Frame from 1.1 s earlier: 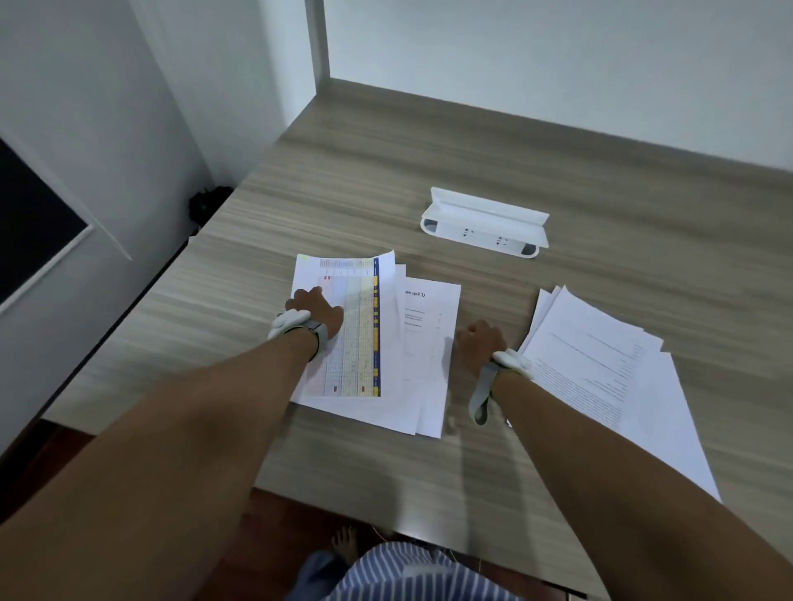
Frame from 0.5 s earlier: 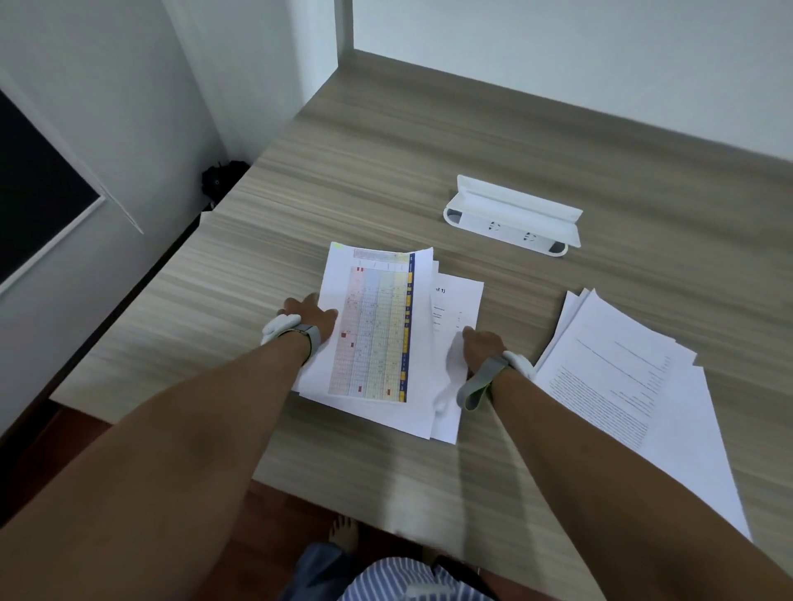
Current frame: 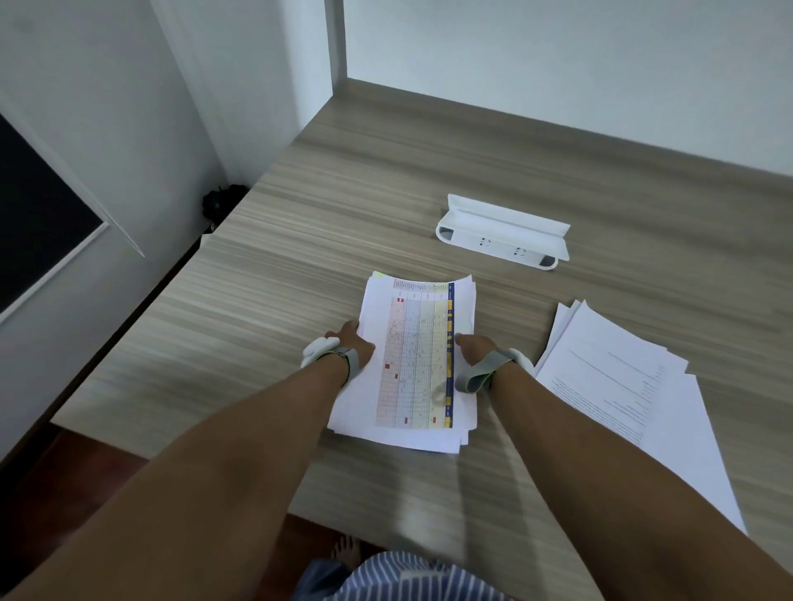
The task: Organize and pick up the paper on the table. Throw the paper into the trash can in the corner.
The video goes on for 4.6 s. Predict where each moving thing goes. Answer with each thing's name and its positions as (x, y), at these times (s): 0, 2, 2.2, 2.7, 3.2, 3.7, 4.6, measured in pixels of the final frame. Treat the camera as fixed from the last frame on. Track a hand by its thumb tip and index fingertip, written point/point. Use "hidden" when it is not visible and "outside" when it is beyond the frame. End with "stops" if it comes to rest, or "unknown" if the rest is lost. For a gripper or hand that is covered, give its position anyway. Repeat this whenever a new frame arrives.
paper stack with colorful table: (409, 362) (444, 287) (435, 282) (400, 278) (359, 300) (258, 372) outside
left hand: (371, 344)/(355, 325) (396, 318)/(386, 311) (393, 308)/(383, 305) (364, 331)/(375, 328) (336, 368)/(341, 366) (251, 457)/(255, 452) outside
right hand: (454, 338)/(460, 347) (476, 336)/(483, 341) (478, 324)/(475, 326) (454, 305)/(455, 310) (421, 327)/(415, 320) (346, 411)/(338, 397) outside

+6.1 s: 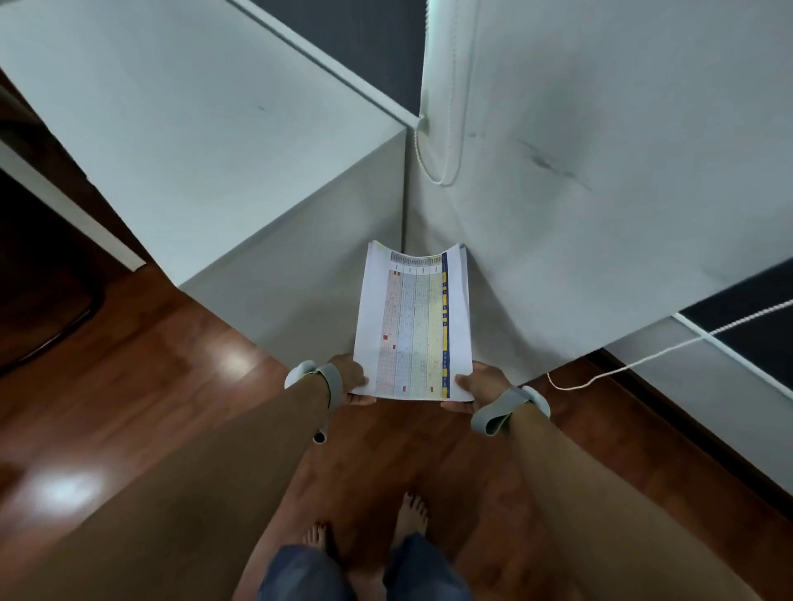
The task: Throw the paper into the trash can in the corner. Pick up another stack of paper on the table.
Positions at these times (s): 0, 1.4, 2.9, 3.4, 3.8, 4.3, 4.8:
paper stack with colorful table: (414, 325) (397, 384) hidden hidden hidden hidden hidden
left hand: (366, 383)/(370, 367) (365, 408)/(362, 406) (448, 401)/(438, 397) (480, 520)/(474, 500) outside outside unknown
right hand: (454, 379)/(450, 369) (424, 407)/(422, 408) unknown

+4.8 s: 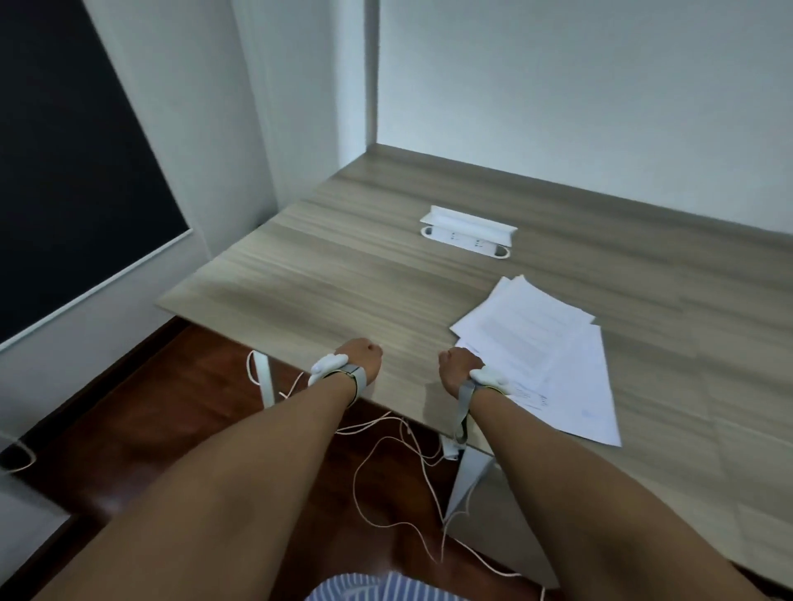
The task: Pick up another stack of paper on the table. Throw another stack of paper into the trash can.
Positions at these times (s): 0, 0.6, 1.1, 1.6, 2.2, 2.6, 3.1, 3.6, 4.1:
paper stack with black text: (543, 353) (543, 353) (543, 353) (528, 350) (533, 359) (544, 339) (576, 262) (565, 279) (573, 289)
left hand: (377, 344)/(369, 352) (476, 328)/(463, 336) (501, 304)/(481, 296) (494, 294)/(478, 291) (513, 315)/(498, 307) (523, 297)/(508, 307) (546, 262)/(541, 259) (545, 272)/(542, 267) (542, 279)/(540, 276)
right hand: (449, 352)/(447, 365) (581, 380)/(579, 394) (626, 384)/(622, 397) (607, 367)/(605, 385) (572, 360)/(577, 374) (584, 350)/(584, 353) (601, 285)/(606, 278) (584, 297)/(593, 292) (591, 304)/(596, 300)

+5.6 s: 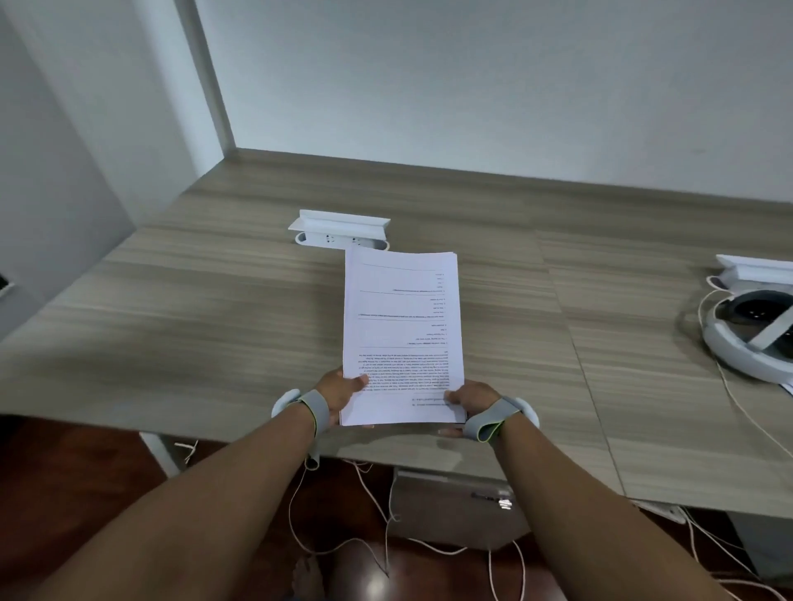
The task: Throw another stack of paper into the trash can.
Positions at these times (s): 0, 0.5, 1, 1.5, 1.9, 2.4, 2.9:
paper stack with black text: (403, 337) (301, 369) (58, 486) outside outside outside outside
left hand: (371, 380)/(372, 374) (273, 439)/(276, 420) (14, 596)/(25, 567) outside outside outside outside
right hand: (445, 397)/(445, 389) (360, 421)/(361, 412) (162, 521)/(162, 502) outside outside outside outside

